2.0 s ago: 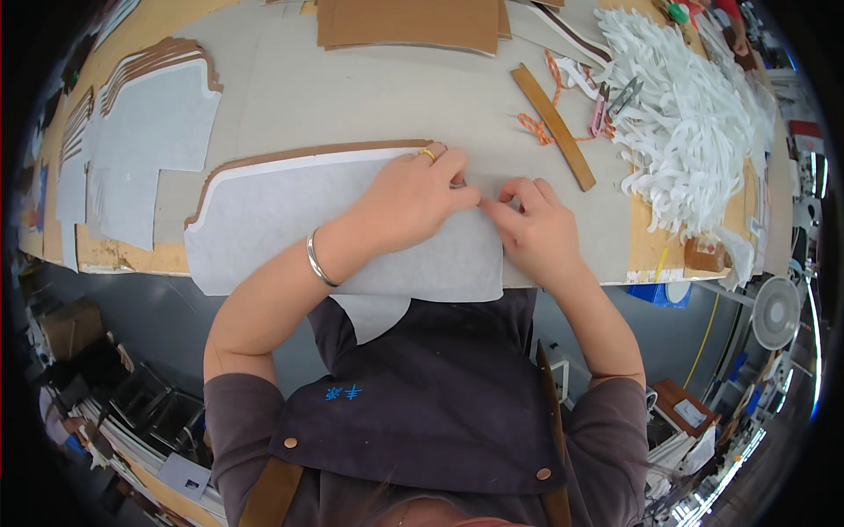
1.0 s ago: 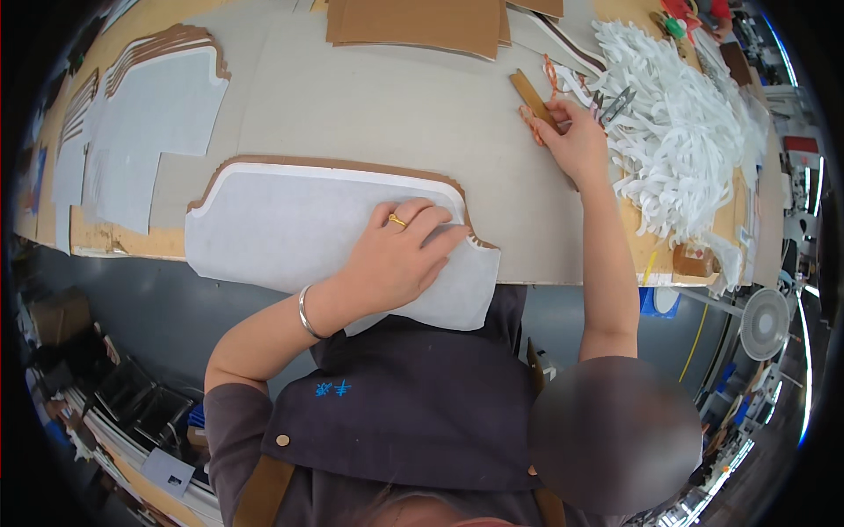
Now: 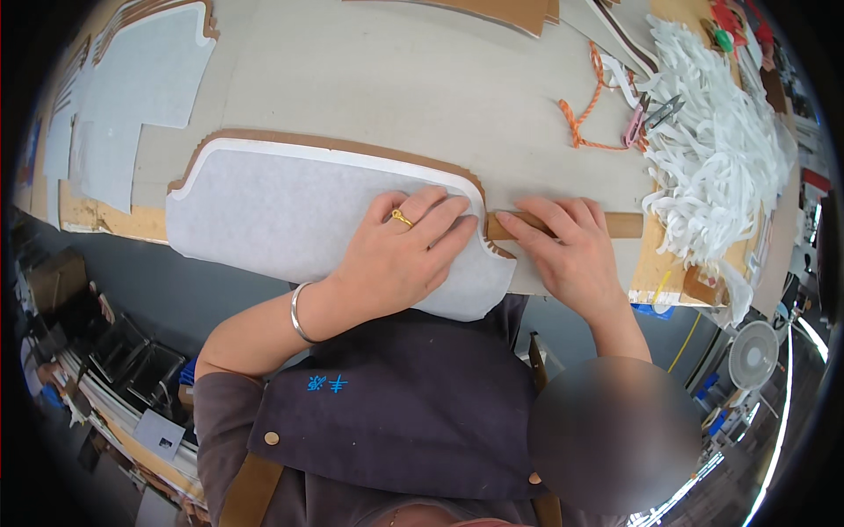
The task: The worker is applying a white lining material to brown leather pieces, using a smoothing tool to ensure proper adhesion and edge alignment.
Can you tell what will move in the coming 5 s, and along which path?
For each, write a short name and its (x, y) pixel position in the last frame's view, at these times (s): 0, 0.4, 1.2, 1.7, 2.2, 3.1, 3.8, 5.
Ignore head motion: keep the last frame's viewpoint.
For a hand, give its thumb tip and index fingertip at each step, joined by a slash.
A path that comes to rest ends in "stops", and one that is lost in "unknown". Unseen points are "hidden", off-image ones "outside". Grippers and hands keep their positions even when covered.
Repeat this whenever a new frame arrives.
brown leather piece with white lining: (336, 221) (337, 220) (337, 220) (333, 225) (332, 227) (323, 232) (336, 226) (381, 261)
flat wooden smoothing stick: (564, 225) (567, 198) (541, 118) (523, 97) (535, 109) (429, 75) (380, 82) (477, 113)
left hand: (442, 247)/(469, 222) (442, 250)/(467, 223) (437, 255)/(468, 227) (440, 260)/(469, 230) (442, 258)/(469, 229) (451, 259)/(472, 230) (313, 223)/(304, 176) (402, 254)/(404, 209)
right hand: (531, 245)/(506, 216) (529, 223)/(505, 196) (498, 182)/(484, 172) (486, 179)/(469, 172) (502, 183)/(493, 175) (421, 154)/(394, 151) (362, 146)/(338, 151) (454, 174)/(424, 164)

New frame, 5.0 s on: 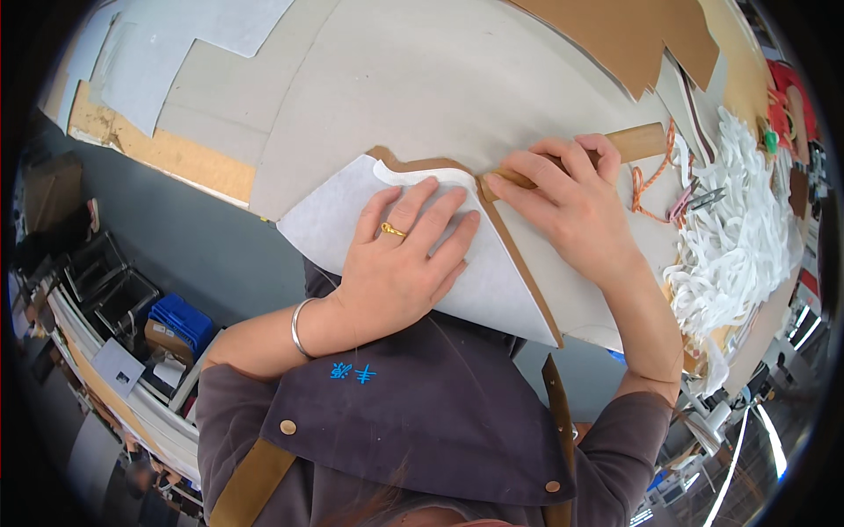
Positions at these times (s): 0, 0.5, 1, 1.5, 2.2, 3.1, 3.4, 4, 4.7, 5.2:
brown leather piece with white lining: (429, 263) (420, 257) (417, 259) (414, 257) (415, 259) (413, 259) (414, 256) (413, 259) stops
flat wooden smoothing stick: (575, 158) (552, 109) (503, 74) (544, 103) (556, 128) (571, 175) (570, 175) (549, 123) (516, 92) (487, 81)
right hand: (527, 202)/(504, 184) (510, 175)/(488, 164) (490, 168)/(474, 159) (521, 173)/(500, 164) (538, 181)/(511, 166) (542, 211)/(519, 191) (542, 210)/(517, 185) (522, 179)/(495, 165) (504, 177)/(480, 168) (488, 175)/(475, 169)

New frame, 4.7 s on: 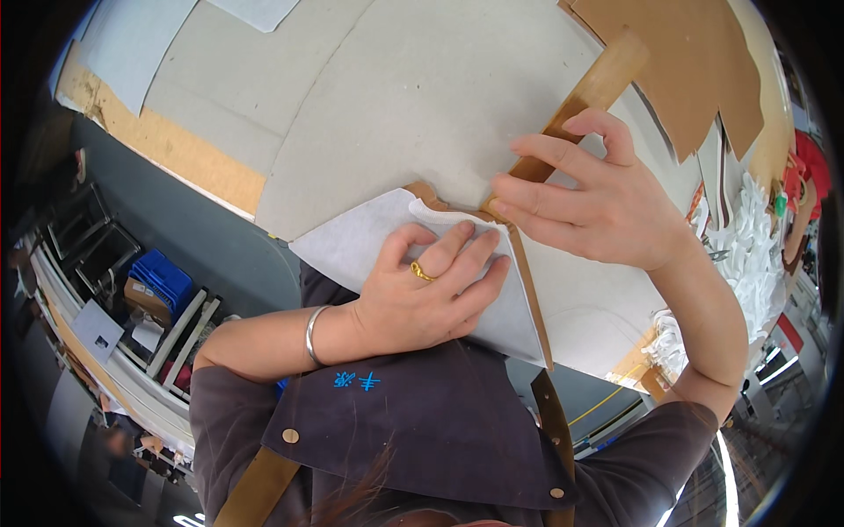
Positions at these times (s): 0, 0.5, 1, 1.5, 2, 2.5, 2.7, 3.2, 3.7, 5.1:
brown leather piece with white lining: (427, 281) (426, 284) (426, 285) (429, 281) (422, 272) (413, 266) (411, 266) (429, 272) (452, 277) (511, 198)
flat wooden smoothing stick: (567, 125) (541, 106) (521, 103) (520, 142) (572, 79) (572, 79) (572, 79) (572, 79) (572, 79) hidden
left hand: (472, 288)/(497, 265) (475, 288)/(499, 262) (476, 289)/(500, 262) (480, 287)/(503, 259) (403, 177)/(430, 176) (398, 171)/(418, 175) (398, 171)/(418, 175) (418, 199)/(441, 200) (437, 212)/(474, 202) (391, 280)/(399, 273)
right hand: (537, 217)/(518, 207) (523, 215)/(513, 209) (496, 215)/(511, 213) (479, 208)/(449, 186) (470, 213)/(457, 198) (471, 213)/(443, 201) (468, 214)/(451, 192) (478, 223)/(481, 197) (505, 238)/(512, 212) (655, 255)/(665, 212)

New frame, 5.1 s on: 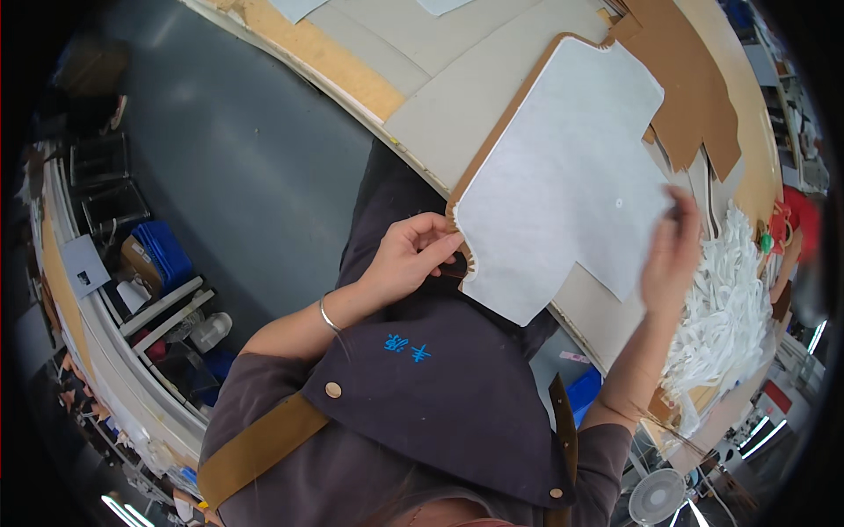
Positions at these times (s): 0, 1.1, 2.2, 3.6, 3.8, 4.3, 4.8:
left hand: (457, 236)/(460, 237) (463, 259)/(460, 261) (458, 261)/(461, 258) (454, 260)/(461, 244) (453, 264)/(462, 246) (458, 262)/(467, 247) (456, 264)/(465, 239)
right hand: (667, 213)/(669, 185) (475, 256)/(504, 245) (470, 253)/(501, 247) (469, 243)/(497, 240) stops

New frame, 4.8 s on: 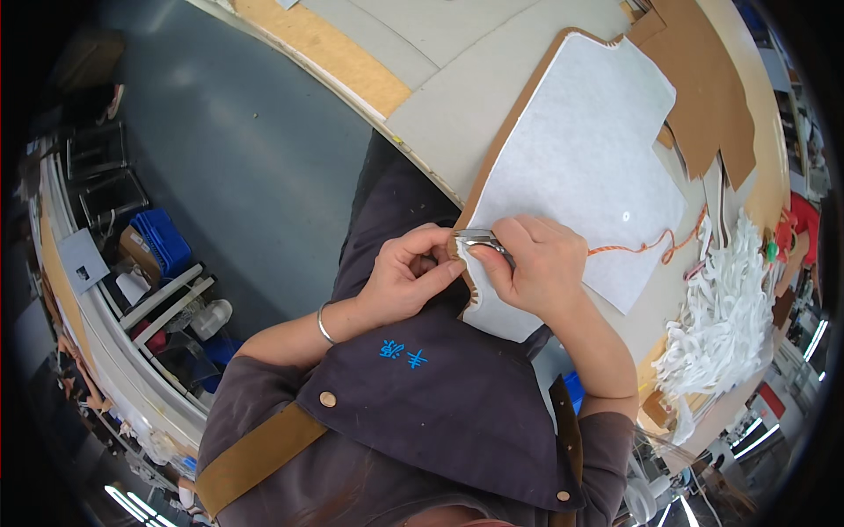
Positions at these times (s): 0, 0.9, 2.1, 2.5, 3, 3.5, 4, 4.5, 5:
brown leather piece with white lining: (578, 179) (587, 210) (548, 240) stops
metal thread snips with orange cord: (483, 238) (620, 181) (482, 242) (482, 238) (474, 240) (480, 238) (471, 240) (479, 237) (470, 238)
left hand: (459, 266)/(469, 240) (502, 329)/(505, 311) (455, 254)/(462, 247) (454, 251)/(462, 245) (451, 255)/(460, 244) (453, 260)/(465, 245) (451, 258)/(461, 240) stops
right hand: (472, 245)/(505, 246) (594, 186)/(591, 200) (478, 251)/(509, 240) (477, 247)/(509, 233) (469, 249)/(500, 235) (469, 248)/(500, 242) (465, 247)/(499, 240) (470, 242)/(505, 240) (465, 245)/(497, 243)

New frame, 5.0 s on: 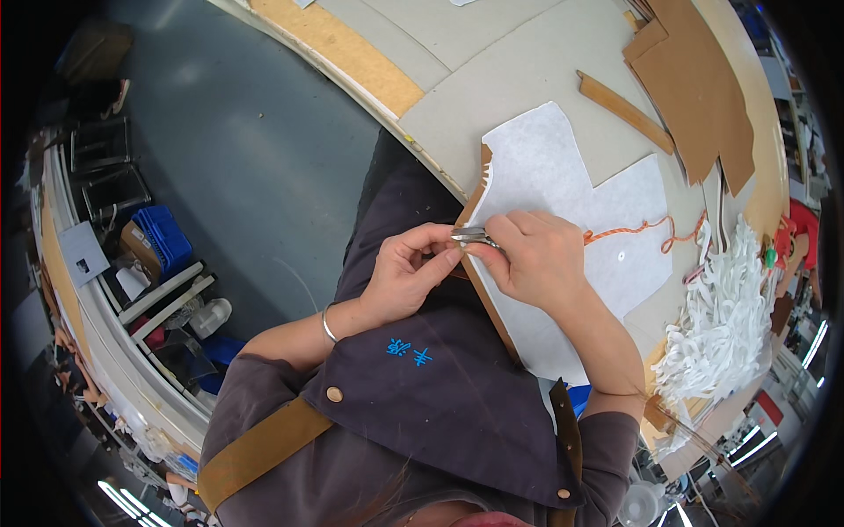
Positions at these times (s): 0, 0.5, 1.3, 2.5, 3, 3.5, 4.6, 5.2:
brown leather piece with white lining: (554, 240) (552, 240) (553, 239) (550, 204) (549, 291) (495, 174) (499, 179) (502, 178)
flat wooden smoothing stick: (626, 112) (626, 112) (626, 112) (626, 112) (678, 161) (684, 309) (643, 338) (663, 318)
metal thread snips with orange cord: (477, 236) (487, 236) (485, 235) hidden (742, 216) (742, 216) hidden hidden
left hand: (456, 255)/(467, 238) (455, 257)/(464, 235) (458, 260)/(469, 238) (420, 233)/(435, 207) (662, 29)/(720, 92) (526, 266)/(569, 258) (525, 274)/(563, 277) (529, 272)/(558, 273)
right hand: (471, 245)/(502, 243) (476, 242)/(508, 241) (475, 243)/(501, 244) (687, 169)/(717, 160) (665, 122)/(674, 115) (681, 281)/(659, 284) (658, 333)/(624, 325) (672, 320)/(636, 311)

